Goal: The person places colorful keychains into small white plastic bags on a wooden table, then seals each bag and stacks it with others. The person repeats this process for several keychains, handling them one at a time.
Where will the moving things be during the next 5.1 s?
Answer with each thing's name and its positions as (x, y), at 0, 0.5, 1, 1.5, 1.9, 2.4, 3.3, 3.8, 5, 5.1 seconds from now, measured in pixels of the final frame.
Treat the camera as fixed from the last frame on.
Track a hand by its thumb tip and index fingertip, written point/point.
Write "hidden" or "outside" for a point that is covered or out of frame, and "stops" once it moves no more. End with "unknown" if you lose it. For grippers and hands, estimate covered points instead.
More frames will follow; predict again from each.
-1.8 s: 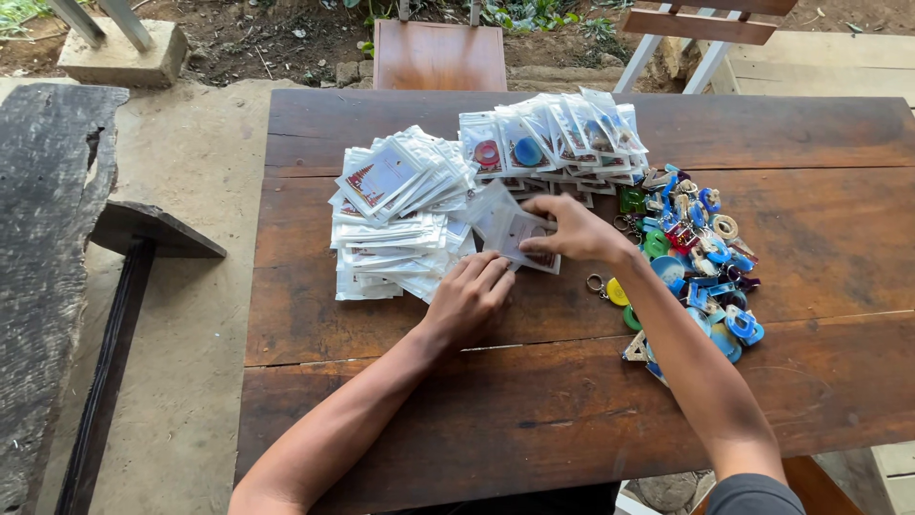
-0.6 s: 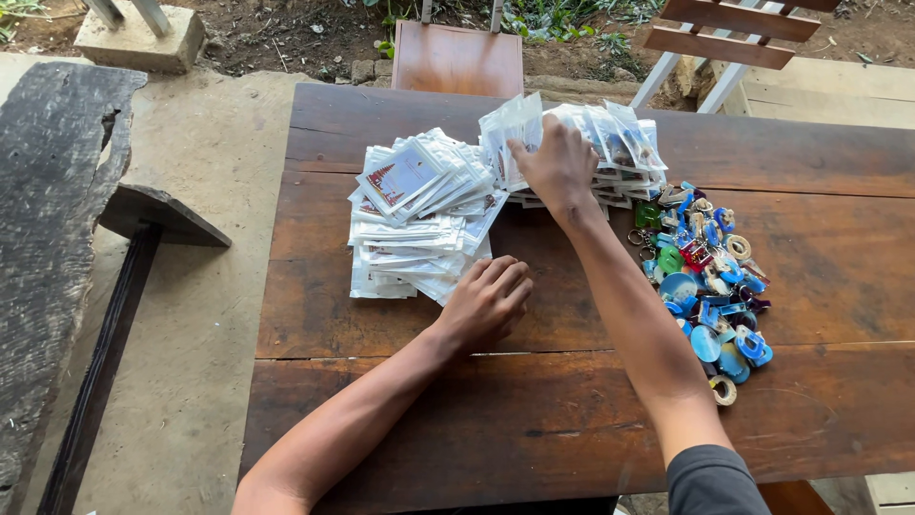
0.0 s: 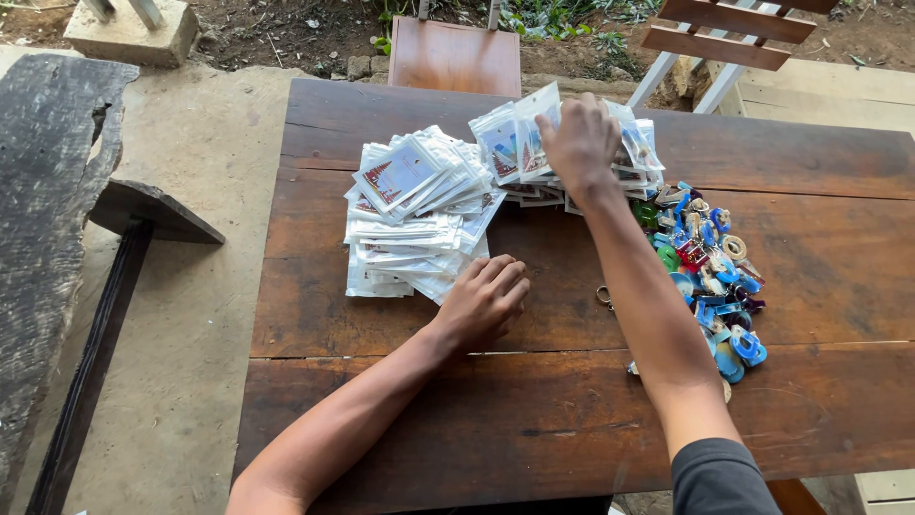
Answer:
white printed plastic bag with keychain: (538, 129) (535, 139) (532, 149) stops
white printed plastic bag: (396, 173) (396, 173) (390, 176) (368, 202) (382, 199) (575, 274) (531, 304) (535, 307) (549, 308) (549, 300)
left hand: (519, 299)/(523, 286) (519, 300)/(525, 287) (522, 307)/(515, 296) (509, 303)/(511, 300) (513, 310)/(512, 305) (535, 314)/(542, 310) (562, 328)/(552, 269) (546, 327)/(559, 276) (548, 314)/(566, 284) (545, 308)/(565, 273)
right hand: (535, 120)/(560, 128) (509, 138)/(517, 123) (379, 203)/(409, 144) (396, 211)/(392, 182) (418, 185)/(402, 177) (617, 261)/(609, 242) (553, 295)/(559, 268) (559, 289)/(557, 270) (535, 312)/(533, 317) (537, 307)/(536, 320)

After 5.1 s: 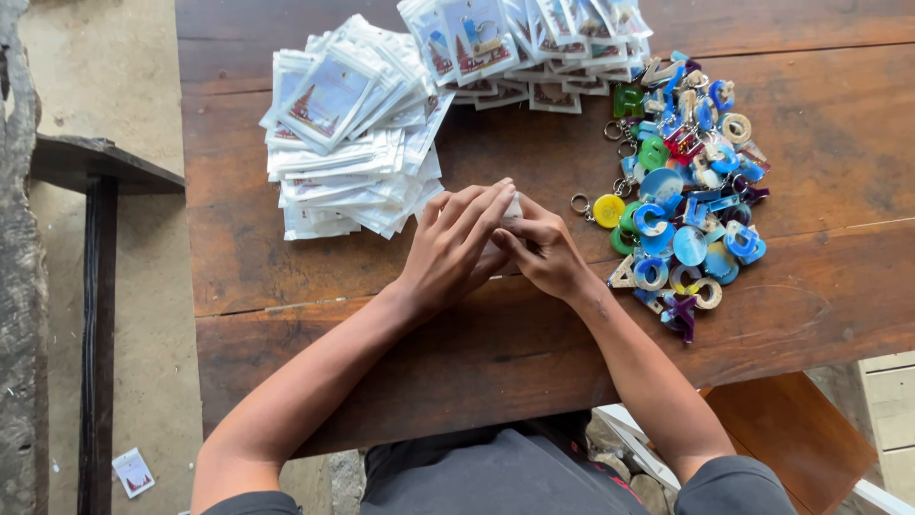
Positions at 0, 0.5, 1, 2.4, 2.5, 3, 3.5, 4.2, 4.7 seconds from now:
round yellow keychain: (608, 210) (608, 210) (608, 210) hidden hidden (556, 226) (538, 206) (538, 224) (535, 236)
left hand: (498, 229)/(513, 186) (518, 247)/(502, 179) (519, 246)/(500, 179) (514, 246)/(493, 191) (513, 246)/(493, 190) (511, 249)/(493, 191) (511, 251)/(494, 191) (509, 247)/(488, 187) (504, 247)/(489, 184)
right hand: (489, 229)/(491, 243) (495, 221)/(507, 244) (498, 219)/(506, 237) (574, 220)/(584, 208) (576, 219)/(579, 209) (562, 232)/(555, 217) (536, 216)/(529, 193) (544, 205)/(532, 202) (535, 262)/(524, 219)

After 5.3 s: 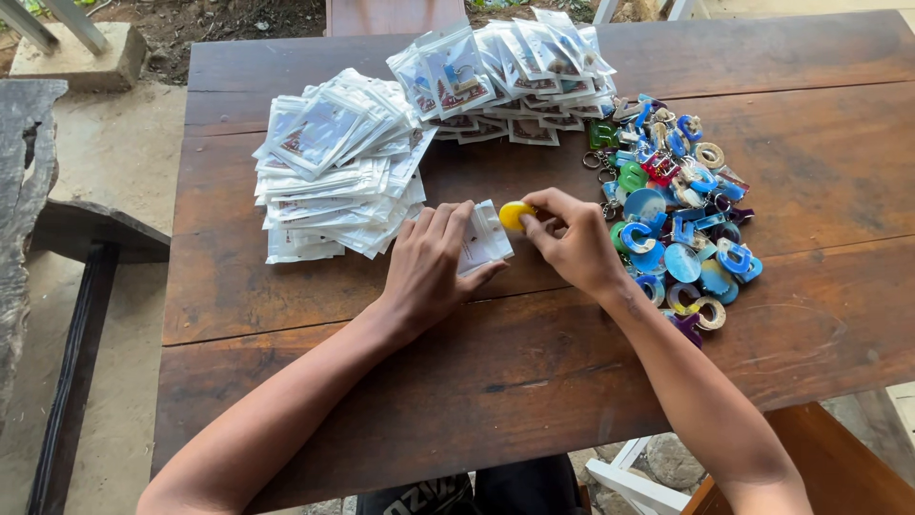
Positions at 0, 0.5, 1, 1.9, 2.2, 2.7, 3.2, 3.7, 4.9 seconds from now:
white printed plastic bag: (480, 239) (478, 239) (480, 242) (477, 236) (476, 239) (476, 239) (477, 241) (450, 220) (437, 210)
round yellow keychain: (516, 216) (510, 216) (514, 223) (506, 221) (504, 223) (499, 230) (498, 236) (455, 215) (436, 213)
left hand: (498, 266)/(469, 202) (498, 267)/(468, 203) (499, 271)/(473, 208) (495, 262)/(471, 200) (495, 258)/(475, 202) (493, 257)/(475, 203) (492, 263)/(482, 208) (474, 240)/(451, 190) (464, 230)/(436, 170)
right hand: (514, 221)/(515, 203) (515, 218)/(508, 204) (519, 222)/(508, 204) (509, 224)/(508, 198) (504, 227)/(509, 202) (495, 234)/(500, 215) (501, 236)/(499, 217) (455, 222)/(461, 200) (456, 204)/(452, 206)

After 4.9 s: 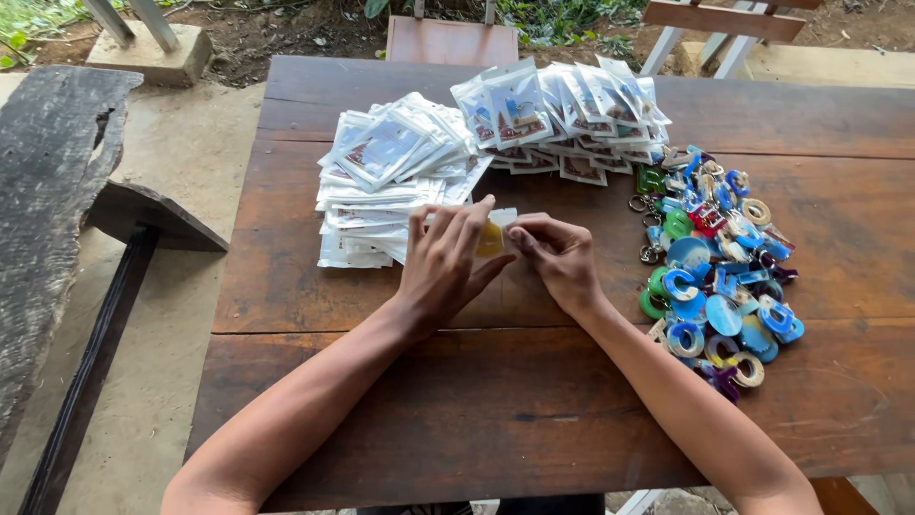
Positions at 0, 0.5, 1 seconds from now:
right hand: (507, 231)/(503, 232) (524, 225)/(507, 238) (531, 233)/(509, 235)

